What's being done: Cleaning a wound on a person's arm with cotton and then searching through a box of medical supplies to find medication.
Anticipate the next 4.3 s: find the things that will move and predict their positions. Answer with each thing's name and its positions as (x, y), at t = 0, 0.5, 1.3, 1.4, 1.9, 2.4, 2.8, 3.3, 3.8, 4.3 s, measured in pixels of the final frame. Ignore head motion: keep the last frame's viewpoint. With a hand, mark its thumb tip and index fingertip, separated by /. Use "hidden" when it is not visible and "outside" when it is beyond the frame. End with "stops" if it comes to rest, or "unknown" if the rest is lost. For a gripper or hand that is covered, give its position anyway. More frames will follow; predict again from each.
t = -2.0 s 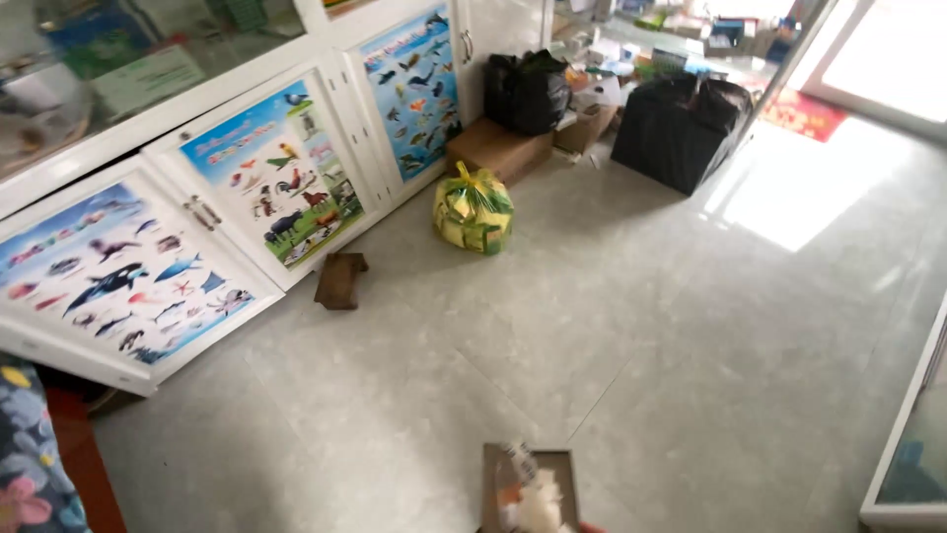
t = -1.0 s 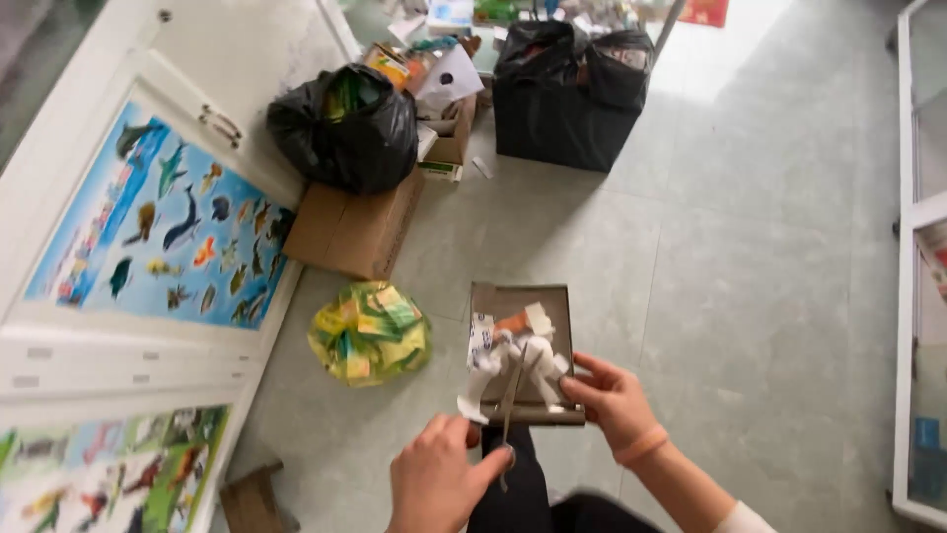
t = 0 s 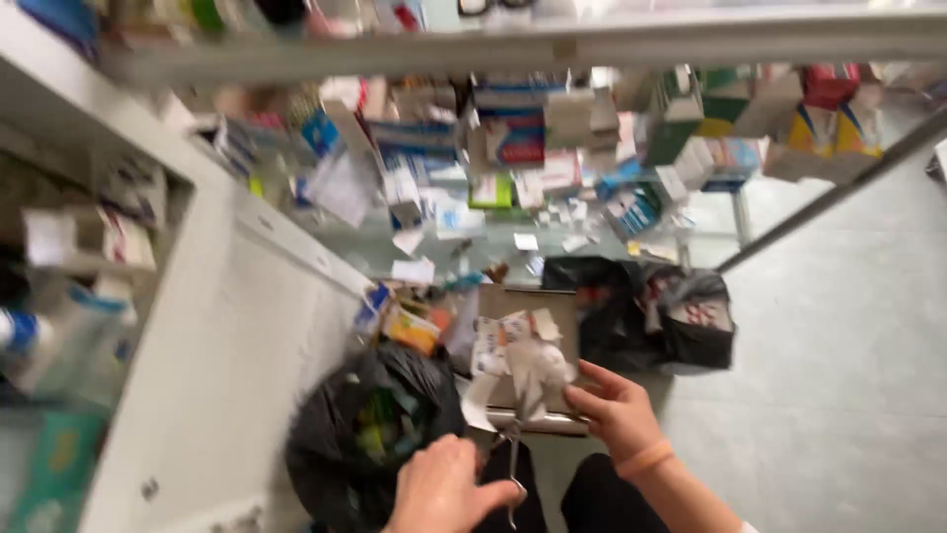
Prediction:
rectangular metal tray: (528, 360) (538, 273) (537, 251) (542, 254) (482, 271) (490, 286) (499, 286) (496, 283) (496, 284) (499, 275)
small steel scissors: (515, 444) (558, 45) outside outside hidden hidden hidden hidden hidden hidden
bunch of used cotton and bandage wrappers: (518, 360) (529, 271) (532, 249) (538, 255) (483, 244) (482, 251) (480, 250) (471, 262) stops
left hand: (523, 489)/(469, 479) (527, 108)/(498, 98) outside (551, 143)/(541, 148) (510, 265)/(513, 264) (501, 223)/(502, 223) (483, 221)/(481, 222) (461, 229)/(457, 228) (476, 253)/(476, 253) (485, 266)/(483, 265)
right hand: (568, 392)/(575, 365) (570, 297)/(579, 287) (577, 265)/(575, 254) (569, 264)/(568, 253) (522, 296)/(522, 273) (527, 301)/(526, 276) (529, 297)/(527, 275) (531, 295)/(530, 274) (527, 298)/(525, 279) (527, 286)/(527, 269)

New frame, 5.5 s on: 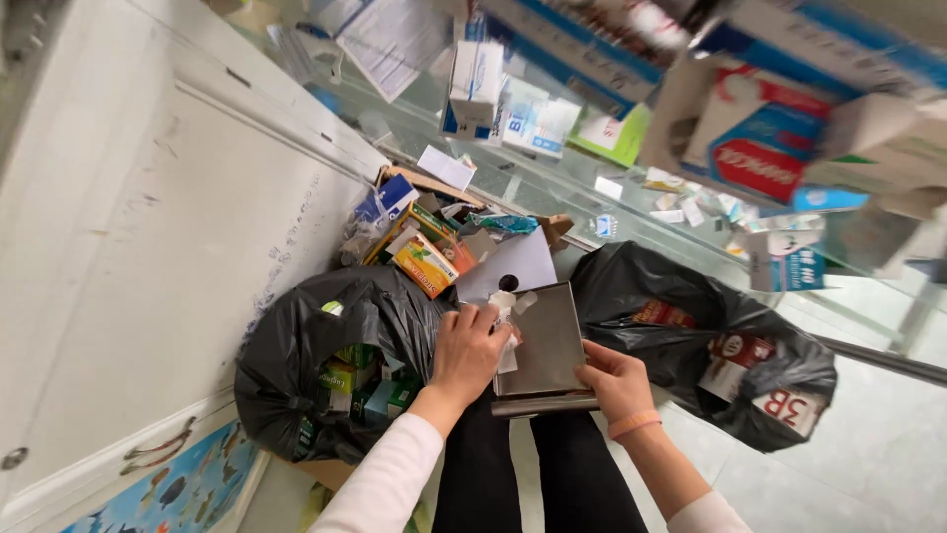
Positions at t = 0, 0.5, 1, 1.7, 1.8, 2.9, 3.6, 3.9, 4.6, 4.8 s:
rectangular metal tray: (539, 348) (517, 329) (510, 318) (517, 313) (517, 313) (516, 315) (523, 318) (519, 324) stops
bunch of used cotton and bandage wrappers: (505, 318) (490, 292) (500, 288) (509, 290) (508, 287) (491, 272) (483, 238) (489, 238) hidden hidden
left hand: (509, 332)/(501, 336) (486, 280)/(481, 285) (501, 285)/(500, 289) (512, 304)/(516, 298) (515, 297)/(515, 295) (491, 279)/(488, 273) (483, 251)/(479, 244) (484, 242)/(482, 241) (514, 297)/(514, 301) (520, 301)/(516, 305)
right hand: (570, 369)/(574, 341) (546, 340)/(545, 324) (532, 332)/(538, 315) (538, 331)/(544, 312) (537, 332)/(543, 313) (539, 333)/(544, 314) (551, 336)/(556, 319) (539, 347)/(539, 331) (527, 354)/(529, 334) (532, 354)/(532, 331)

